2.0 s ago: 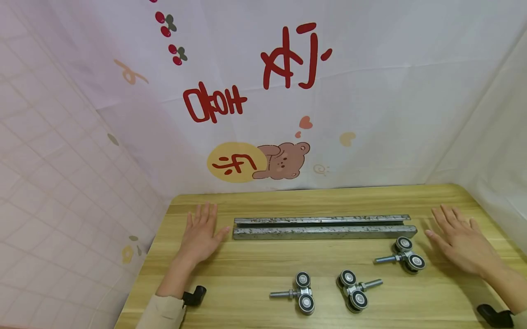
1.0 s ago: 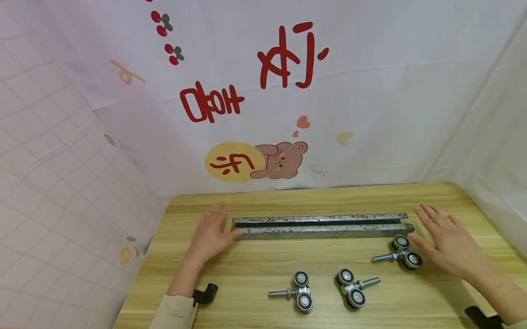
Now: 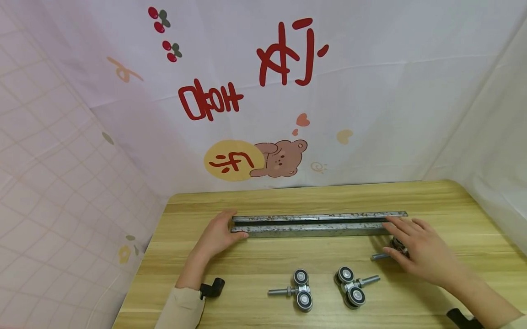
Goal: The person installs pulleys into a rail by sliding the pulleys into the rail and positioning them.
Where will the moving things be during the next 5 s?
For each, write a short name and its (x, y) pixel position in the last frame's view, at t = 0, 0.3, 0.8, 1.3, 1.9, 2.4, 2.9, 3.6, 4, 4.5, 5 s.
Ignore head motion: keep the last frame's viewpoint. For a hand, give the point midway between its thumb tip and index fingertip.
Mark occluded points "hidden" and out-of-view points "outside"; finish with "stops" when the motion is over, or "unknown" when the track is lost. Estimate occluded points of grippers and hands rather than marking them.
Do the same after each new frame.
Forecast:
metal four-wheel pulley with bolt: (396, 249) (396, 249) hidden hidden hidden hidden (407, 249) (417, 247) (419, 248) (421, 249) (423, 250)
right hand: (383, 239) (379, 247) (376, 258) (375, 259) (380, 258) (392, 252) (404, 246) (423, 242) (429, 238) (430, 238) (434, 238)

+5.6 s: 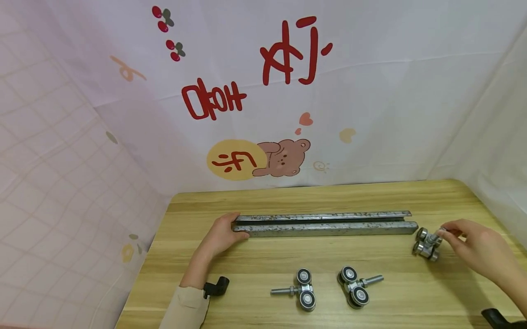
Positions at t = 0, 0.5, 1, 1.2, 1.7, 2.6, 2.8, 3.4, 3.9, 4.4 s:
metal four-wheel pulley with bolt: (427, 244) (430, 236) (432, 230) (432, 228) (433, 226) (430, 220) (429, 220) (428, 220) (425, 221) (421, 221)
right hand: (442, 233) (444, 224) (445, 217) (445, 215) (448, 212) (446, 209) (444, 209) (440, 208) (437, 210) (433, 210)

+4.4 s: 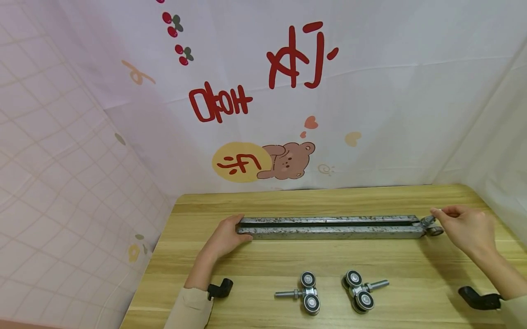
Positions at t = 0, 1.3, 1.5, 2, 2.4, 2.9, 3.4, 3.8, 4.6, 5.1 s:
metal four-wheel pulley with bolt: (427, 225) (407, 223) (401, 223) (393, 223) (387, 222) (378, 222) (371, 221) (365, 222) (349, 222) (338, 222)
right hand: (439, 215) (416, 215) (411, 215) (402, 215) (394, 215) (384, 216) (377, 217) (371, 217) (354, 217) (343, 217)

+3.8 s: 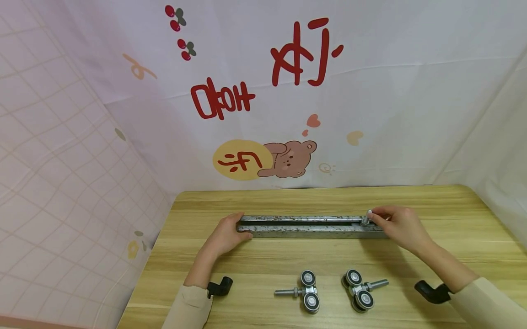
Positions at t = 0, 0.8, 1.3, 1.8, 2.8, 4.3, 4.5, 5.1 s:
metal four-wheel pulley with bolt: (366, 221) (349, 221) (339, 221) (332, 221) (320, 220) (303, 220) (300, 220) (291, 219)
right hand: (372, 216) (355, 217) (344, 217) (336, 217) (322, 216) (305, 217) (301, 216) (290, 217)

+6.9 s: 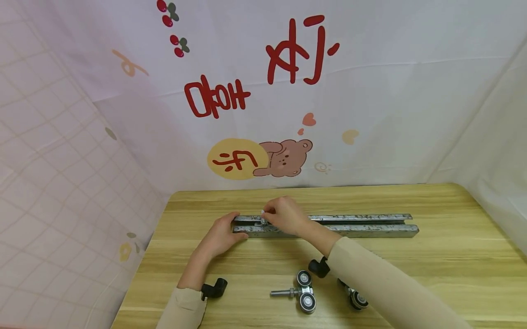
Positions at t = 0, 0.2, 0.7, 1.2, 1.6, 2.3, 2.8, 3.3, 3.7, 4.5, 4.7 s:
right hand: (261, 217) (260, 217) (262, 209) (275, 206) (298, 215) (340, 242) (366, 263) (375, 288) (379, 284) (379, 286) (375, 286)

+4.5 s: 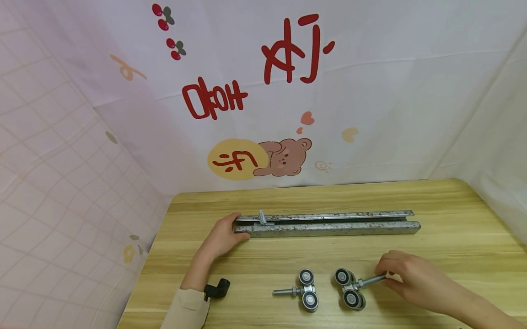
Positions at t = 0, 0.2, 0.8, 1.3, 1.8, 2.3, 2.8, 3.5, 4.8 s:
metal four-wheel pulley with bolt: (352, 287) (349, 288) (343, 289) (339, 290) (338, 290) (343, 287) (347, 283) (357, 278) (380, 267)
right hand: (381, 284) (376, 284) (356, 284) (343, 287) (343, 287) (348, 283) (355, 279) (366, 275) (394, 264)

